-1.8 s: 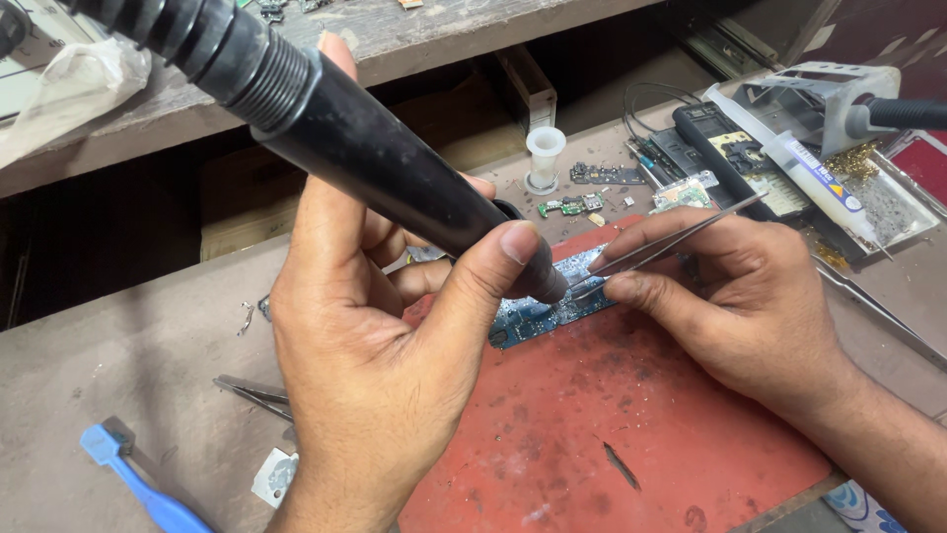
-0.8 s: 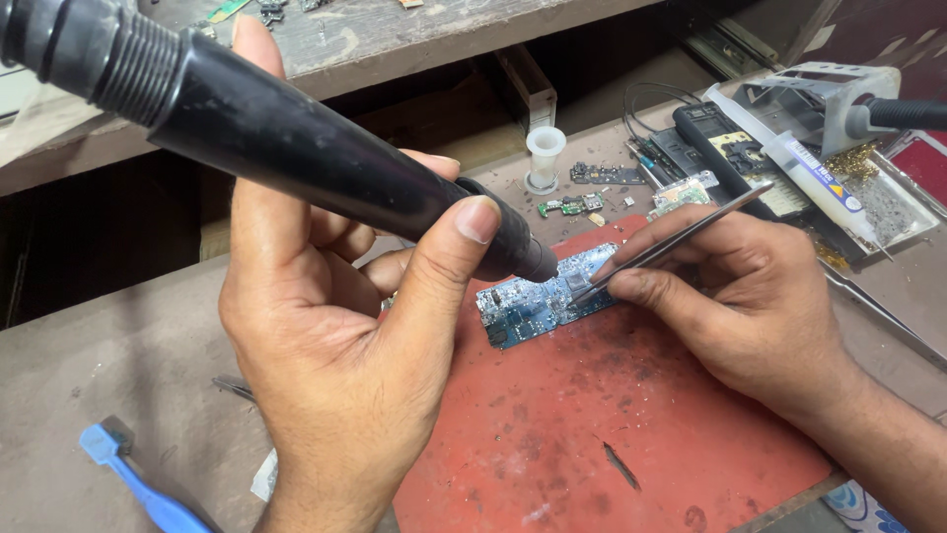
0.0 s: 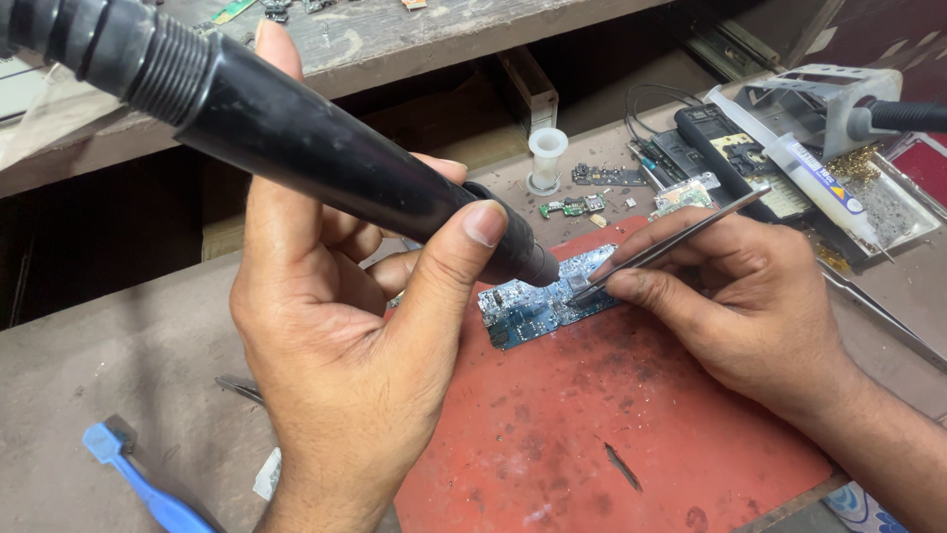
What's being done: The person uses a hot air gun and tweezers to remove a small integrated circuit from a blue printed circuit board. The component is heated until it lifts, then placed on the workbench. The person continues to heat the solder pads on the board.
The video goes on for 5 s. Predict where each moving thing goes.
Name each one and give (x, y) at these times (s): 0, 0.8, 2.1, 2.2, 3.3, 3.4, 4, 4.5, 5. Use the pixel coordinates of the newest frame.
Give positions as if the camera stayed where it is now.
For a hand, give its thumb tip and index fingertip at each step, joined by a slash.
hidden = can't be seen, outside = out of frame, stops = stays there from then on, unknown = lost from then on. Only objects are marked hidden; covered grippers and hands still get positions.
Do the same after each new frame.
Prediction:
black hot air gun: (323, 151) (330, 152) (392, 166) (391, 166) (391, 166) (391, 165) (377, 163) stops
left hand: (474, 213)/(311, 71) (483, 213)/(310, 64) (517, 235)/(352, 70) (519, 233)/(343, 64) (518, 233)/(349, 64) (518, 231)/(349, 66) (509, 229)/(332, 68) (514, 228)/(342, 66) (512, 228)/(345, 70)

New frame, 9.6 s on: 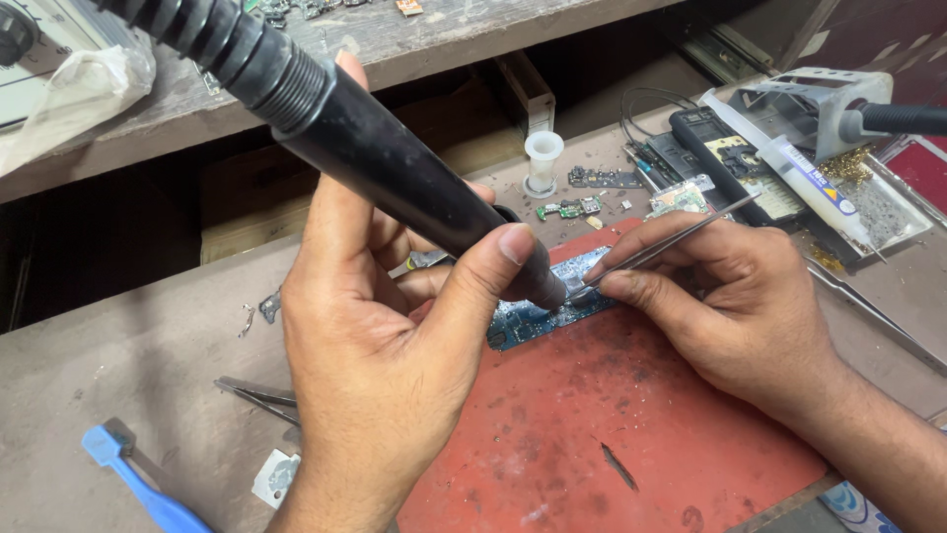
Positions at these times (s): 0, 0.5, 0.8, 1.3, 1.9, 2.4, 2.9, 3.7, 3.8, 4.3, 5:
black hot air gun: (391, 169) (374, 163) (294, 162) (252, 166) (280, 171) (324, 172) stops
metal tweezers: (663, 244) (664, 246) (664, 245) (781, 173) (775, 164) (765, 165) (734, 178) (729, 182) (757, 175) (741, 222) (728, 237)
left hand: (518, 238)/(347, 77) (505, 230)/(329, 71) (455, 208)/(242, 80) (423, 177)/(160, 54) (437, 180)/(177, 60) (444, 172)/(206, 63) (447, 180)/(222, 70) (460, 180)/(221, 57) (461, 184)/(228, 55) (466, 181)/(230, 43) (474, 182)/(230, 25)
right hand: (620, 279)/(615, 269) (621, 281)/(616, 268) (620, 281)/(615, 267) (703, 194)/(711, 168) (707, 190)/(718, 165) (704, 198)/(714, 168) (681, 201)/(684, 186) (680, 203)/(682, 189) (696, 202)/(700, 182) (768, 212)/(735, 216) (754, 226)/(725, 227)

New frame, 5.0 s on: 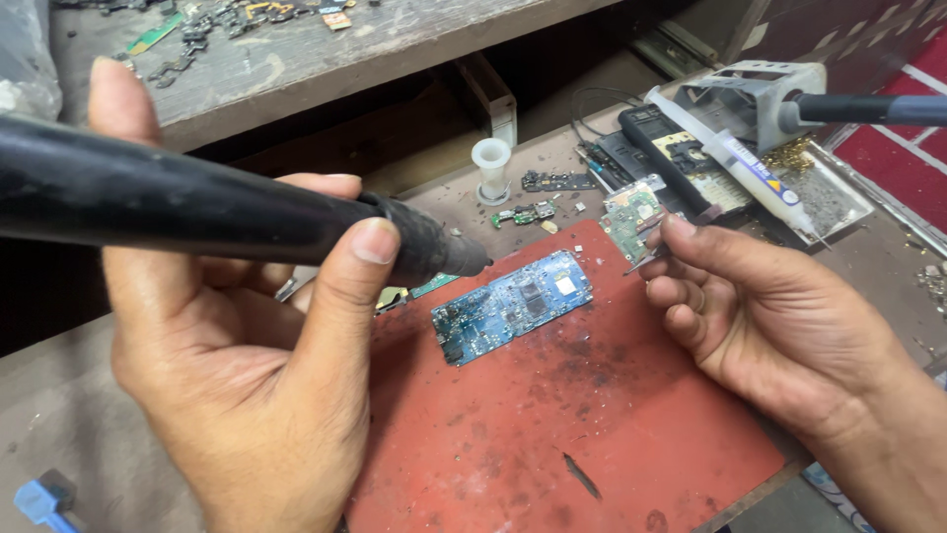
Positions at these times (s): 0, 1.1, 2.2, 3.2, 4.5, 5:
black hot air gun: (234, 210) (246, 196) (239, 197) stops
metal tweezers: (669, 241) (714, 192) (688, 210) (675, 202) (708, 191) (684, 221)
left hand: (390, 210)/(111, 68) (412, 243)/(204, 93) (406, 243)/(192, 94) stops
right hand: (692, 230)/(666, 232) (645, 220)/(656, 202) (634, 229)/(659, 205) (629, 230)/(637, 208) (656, 212)/(666, 195) (694, 203)/(678, 222)

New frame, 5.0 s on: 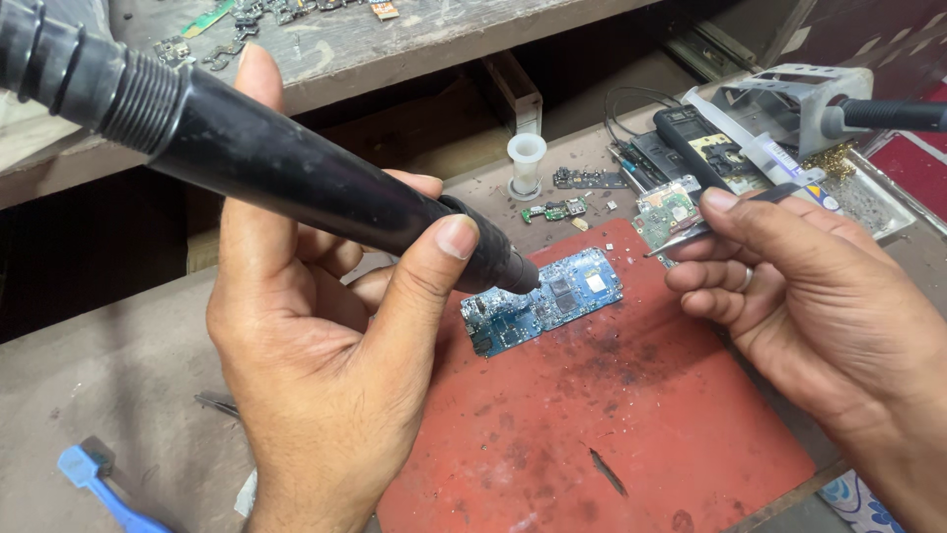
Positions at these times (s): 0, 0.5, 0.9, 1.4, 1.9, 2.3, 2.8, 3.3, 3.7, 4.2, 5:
black hot air gun: (297, 172) (301, 175) (302, 175) (301, 171) (299, 171) (301, 170) (304, 176) (307, 177) (330, 174) (339, 173) (350, 177)
metal tweezers: (722, 221) (720, 228) (757, 223) (743, 293) (742, 299) (733, 267) (725, 259) (726, 255) (702, 229) (664, 242) (653, 248)
left hand: (455, 229)/(256, 69) (459, 227)/(256, 70) (455, 234)/(266, 81) (458, 229)/(257, 67) (457, 226)/(259, 70) (455, 227)/(249, 78) (458, 230)/(264, 69) (463, 230)/(266, 71) (469, 234)/(282, 78) (482, 241)/(301, 86) (490, 243)/(312, 82)
right hand: (734, 203)/(716, 221) (726, 215)/(705, 224) (685, 235)/(694, 240) (664, 300)/(695, 294) (668, 311)/(694, 298) (697, 298)/(698, 265) (696, 292)/(684, 267) (690, 290)/(684, 269) (651, 272)/(651, 246) (614, 276)/(616, 255) (611, 283)/(609, 256)

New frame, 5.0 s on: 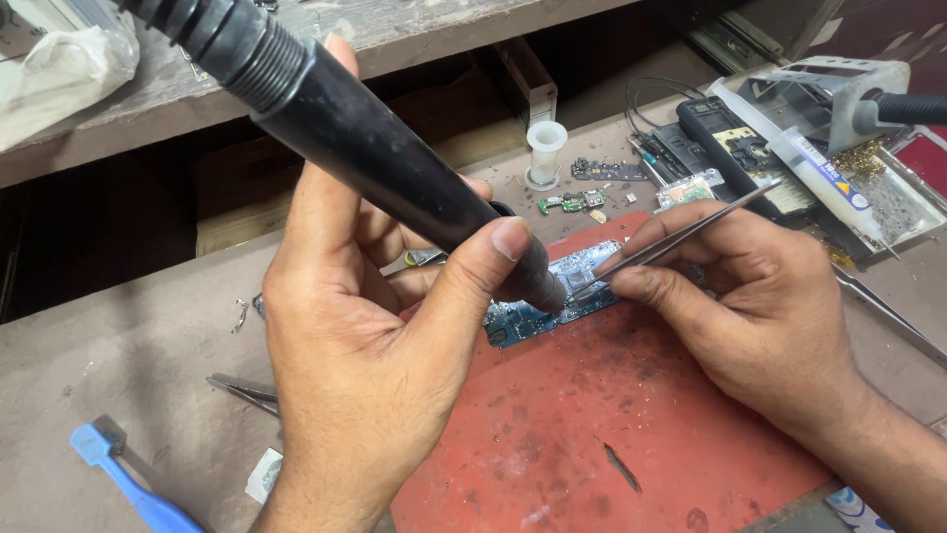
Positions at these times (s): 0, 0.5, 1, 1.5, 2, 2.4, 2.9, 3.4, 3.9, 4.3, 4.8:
black hot air gun: (376, 157) (372, 155) (371, 154) (367, 153) (361, 152) (362, 153) (365, 154) (362, 154) (361, 154) (314, 154) (317, 152)
metal tweezers: (675, 240) (675, 241) (674, 240) (674, 241) (708, 222) (710, 245) (703, 267) (701, 266) (699, 269) (686, 279) (683, 281)
left hand: (516, 228)/(339, 58) (513, 225)/(338, 60) (508, 226)/(332, 60) (506, 225)/(329, 58) (500, 221)/(321, 52) (501, 224)/(327, 53) (506, 225)/(329, 58) (501, 225)/(328, 56) (501, 224)/(327, 53) (468, 213)/(262, 66) (476, 209)/(286, 53)
right hand: (630, 275)/(628, 248) (630, 277)/(630, 253) (629, 277)/(628, 249) (630, 278)/(629, 249) (650, 260)/(656, 229) (653, 287)/(658, 259) (641, 301)/(646, 278) (642, 295)/(646, 274) (636, 294)/(639, 275) (626, 300)/(630, 274) (622, 305)/(628, 280)

